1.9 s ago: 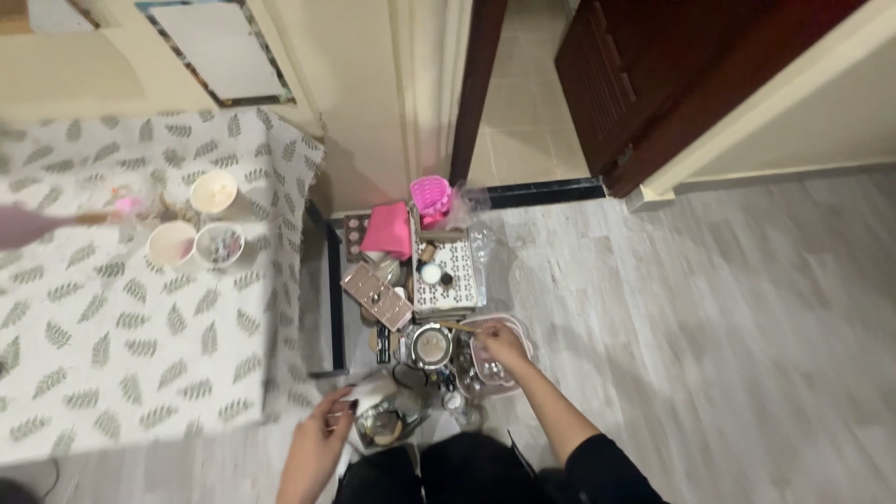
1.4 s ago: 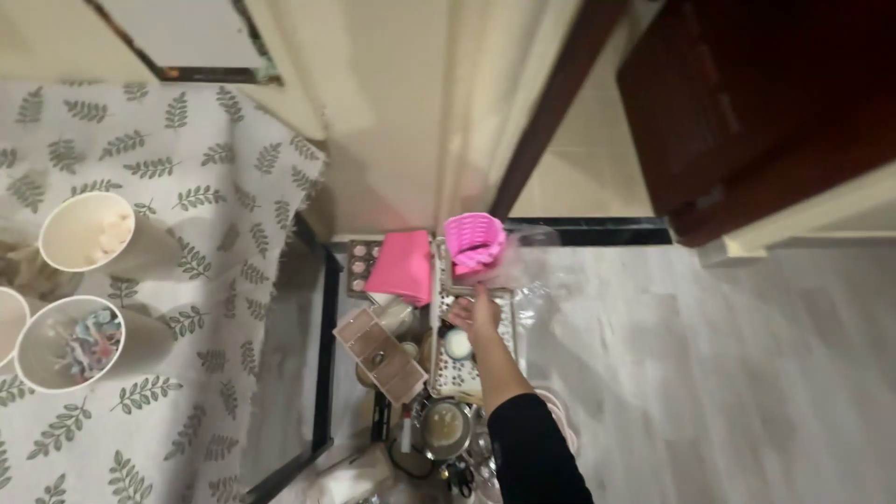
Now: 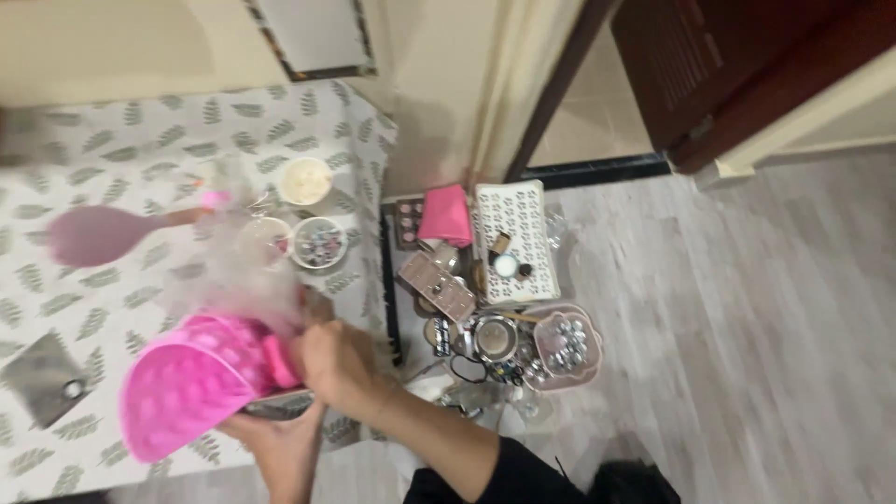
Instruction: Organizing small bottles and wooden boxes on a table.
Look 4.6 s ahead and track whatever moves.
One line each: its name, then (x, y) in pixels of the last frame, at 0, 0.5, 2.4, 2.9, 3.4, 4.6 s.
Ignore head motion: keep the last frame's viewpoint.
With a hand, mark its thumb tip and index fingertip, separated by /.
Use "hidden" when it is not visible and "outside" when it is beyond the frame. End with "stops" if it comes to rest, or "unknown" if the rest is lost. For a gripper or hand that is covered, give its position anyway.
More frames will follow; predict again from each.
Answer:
cardboard box with pink silicone molds: (245, 375) (286, 328) stops
small candle cup with teal rim: (505, 265) (505, 265) (305, 468) (157, 347) (69, 351) (69, 351)
brown bottle with black cap: (500, 244) (500, 244) hidden outside outside hidden
brown bottle with black cap: (524, 270) (524, 270) (346, 424) (214, 315) outside outside
left hand: (321, 386)/(214, 384) (487, 386)/(455, 366) unknown
right hand: (305, 350)/(313, 354) (522, 292)/(541, 276) (327, 444)/(343, 422) (201, 333)/(228, 316) outside outside

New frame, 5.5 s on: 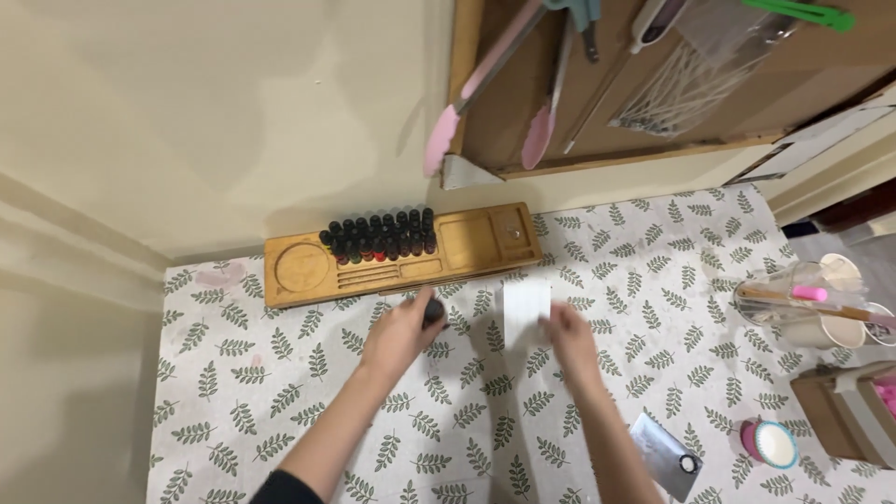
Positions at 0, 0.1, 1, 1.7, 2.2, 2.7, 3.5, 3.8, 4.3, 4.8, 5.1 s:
brown bottle with black cap: hidden hidden hidden hidden hidden (355, 302) (305, 253) (289, 236) (282, 249) stops
brown bottle with black cap: (433, 314) (457, 280) (464, 220) (479, 215) (429, 244) (367, 279) (311, 237) (311, 235) (307, 247) stops
white label sheet: (525, 311) (530, 358) (519, 381) (503, 423) (500, 414) (500, 413) (510, 413) (501, 411) (484, 305) (446, 233) (457, 238)
left hand: (442, 323)/(428, 301) (470, 293)/(458, 264) (470, 234)/(473, 200) (487, 227)/(475, 197) (485, 218)/(501, 202) (376, 292)/(355, 258) (313, 252)/(301, 208) (300, 248)/(278, 214) (310, 318)/(249, 290) (383, 443)/(344, 417) (316, 419)/(293, 399)
right hand: (545, 317)/(540, 315) (552, 362)/(543, 356) (539, 384)/(534, 371) (525, 421)/(517, 408) (523, 413)/(516, 401) (522, 409)/(515, 396) (530, 411)/(525, 398) (523, 408)/(517, 397) (509, 313)/(502, 316) (461, 230)/(465, 225) (520, 240)/(543, 225)

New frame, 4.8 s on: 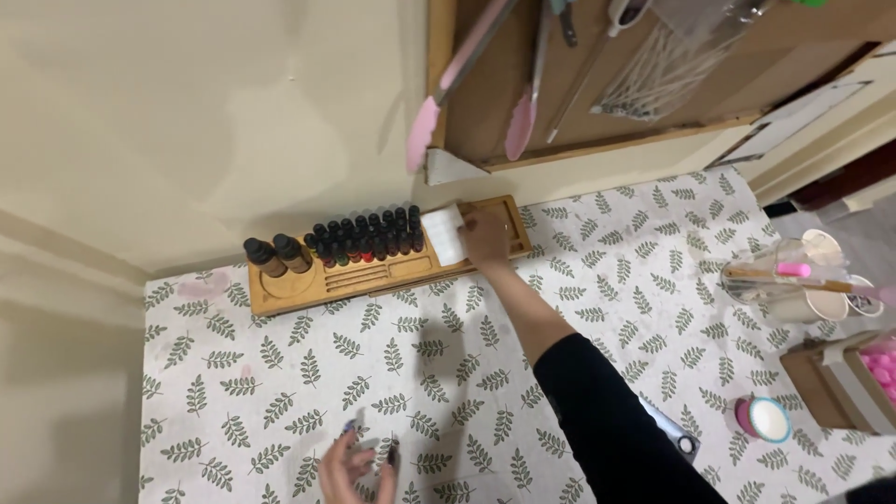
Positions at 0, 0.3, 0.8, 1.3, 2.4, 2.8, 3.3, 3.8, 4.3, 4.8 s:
wooden organizer with small bottles: (389, 256) (389, 256) (395, 262) (388, 265) (406, 257) (406, 257) (406, 257) (402, 264) (489, 244) (534, 228)
left hand: (393, 453)/(352, 428) (323, 433)/(298, 413) (236, 320)/(264, 314) (229, 319)/(254, 319) (444, 415)/(465, 380) (532, 424)/(496, 386) (323, 375)/(332, 365) (252, 315)/(262, 317) (358, 286)/(365, 291) (424, 267)/(414, 262)
right hand: (461, 230)/(464, 225) (522, 238)/(544, 221) (524, 250)/(525, 245) (521, 252)/(530, 238) (480, 471)/(484, 401) (658, 434)/(592, 379) (537, 306)/(528, 301) (517, 276)/(501, 276) (559, 264)/(553, 283) (609, 241)/(592, 240)

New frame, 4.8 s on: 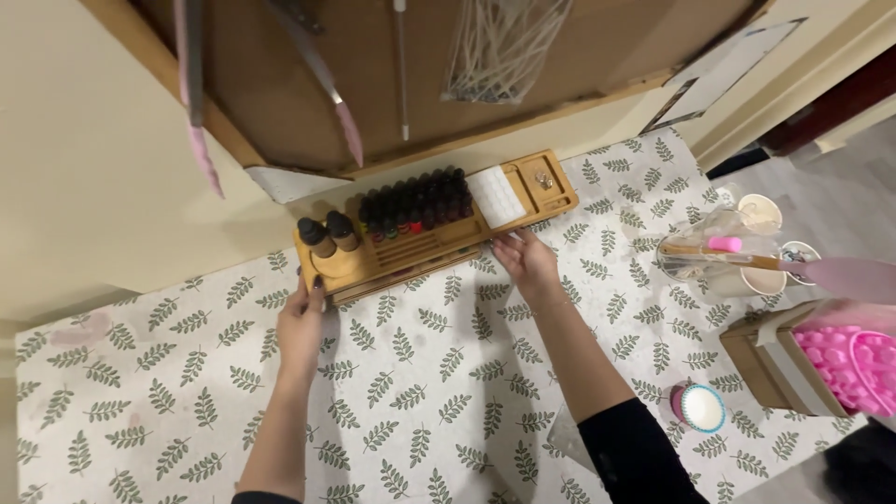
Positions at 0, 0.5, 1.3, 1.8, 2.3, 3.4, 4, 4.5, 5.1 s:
small candle cup with teal rim: (699, 407) (699, 407) (699, 407) (699, 407) (699, 407) (683, 394) (583, 499) (597, 479) (519, 414)
wooden organizer with small bottles: (437, 227) (464, 213) (464, 215) (474, 206) (465, 207) (489, 191) stops
left hand: (316, 285)/(311, 278) (384, 298)/(334, 254) (370, 280)/(348, 260) (374, 270)/(350, 249) (366, 257)/(347, 249) (437, 472)/(378, 455) (516, 471)/(536, 468) (542, 461)/(543, 431) (454, 476)/(447, 444)
right hand: (524, 230)/(511, 229) (540, 218)/(526, 219) (545, 210)/(532, 221) (548, 209)/(538, 218) (460, 255)/(450, 252) (649, 395)/(673, 366) outside/(568, 430) (600, 458)/(573, 428) (533, 398)/(522, 384)

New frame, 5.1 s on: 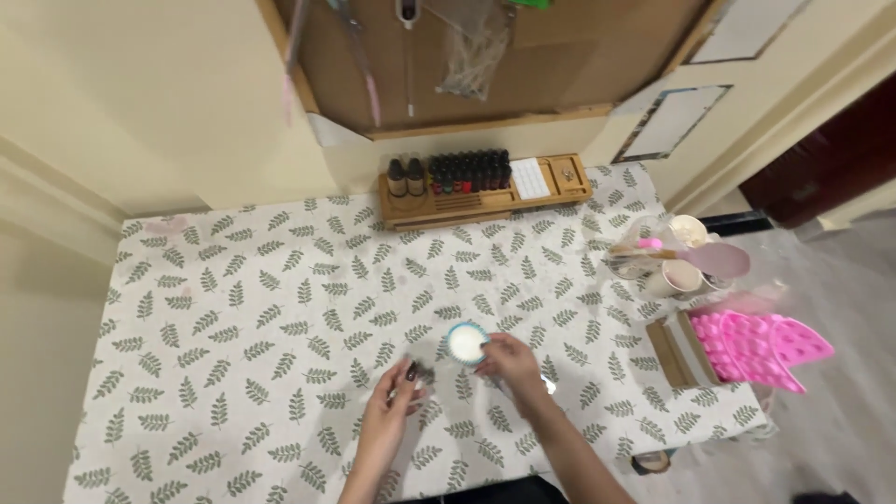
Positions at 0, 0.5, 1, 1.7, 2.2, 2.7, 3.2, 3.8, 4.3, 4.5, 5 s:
small candle cup with teal rim: (468, 343) (486, 306) (472, 303) (472, 303) hidden hidden hidden hidden hidden hidden hidden
silver foil pouch: (546, 385) (546, 385) (519, 395) (560, 391) hidden hidden hidden hidden hidden hidden hidden
clear plastic bag of wax: hidden hidden hidden hidden hidden (655, 300) (655, 300) (732, 330) (795, 440) (796, 449) (809, 436)
stack of round wooden coasters: hidden hidden hidden (668, 311) (668, 311) hidden hidden (669, 327) (672, 368) (706, 409) (734, 459)
left hand: (407, 378)/(410, 363) (353, 306)/(359, 290) (455, 378)/(422, 320) (668, 478)/(667, 461) (880, 439)/(872, 425) (668, 377)/(657, 381) (682, 320)/(672, 314) (670, 331)/(661, 332) (661, 372)/(653, 369) (685, 408)/(681, 403) (724, 457)/(705, 453)
right hand: (487, 347)/(483, 340) (504, 313)/(506, 309) (564, 406)/(555, 397) outside/(801, 501) outside (797, 386)/(788, 386) (741, 302)/(741, 310) (806, 319)/(798, 317) (833, 425)/(833, 424) (840, 437)/(837, 435) (839, 427)/(836, 428)

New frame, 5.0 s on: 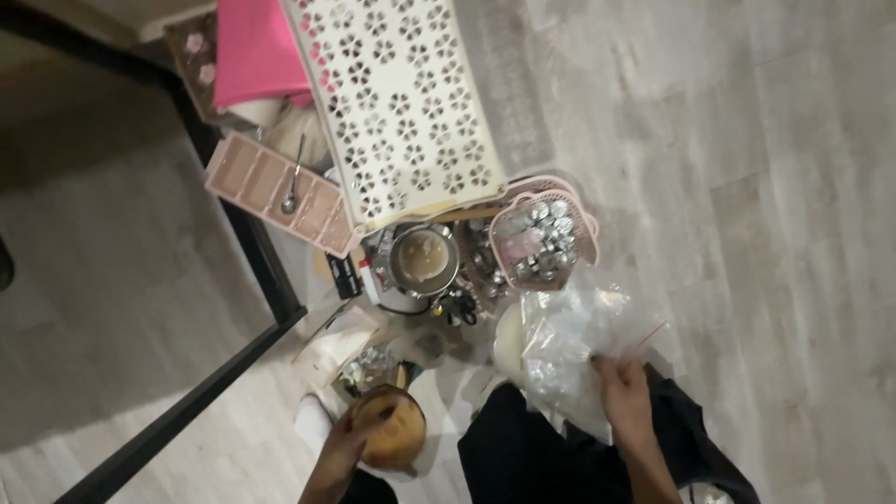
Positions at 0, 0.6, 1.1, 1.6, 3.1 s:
white tiered plastic rack: (396, 95) (396, 95) (396, 95) (396, 95) (523, 48)
clear plastic bag of wax: (574, 350) (464, 409) (466, 382) (432, 389) (432, 389)
stack of round wooden coasters: (388, 427) (359, 387) (387, 387) stops
left hand: (379, 419)/(379, 397) (351, 383)/(333, 365) (384, 378)/(368, 362) (374, 377)/(336, 362) (367, 289)/(360, 274)
right hand: (601, 360)/(604, 354) (488, 417)/(487, 417) (471, 386)/(488, 387) (491, 277)/(477, 261) (592, 127)/(587, 120)

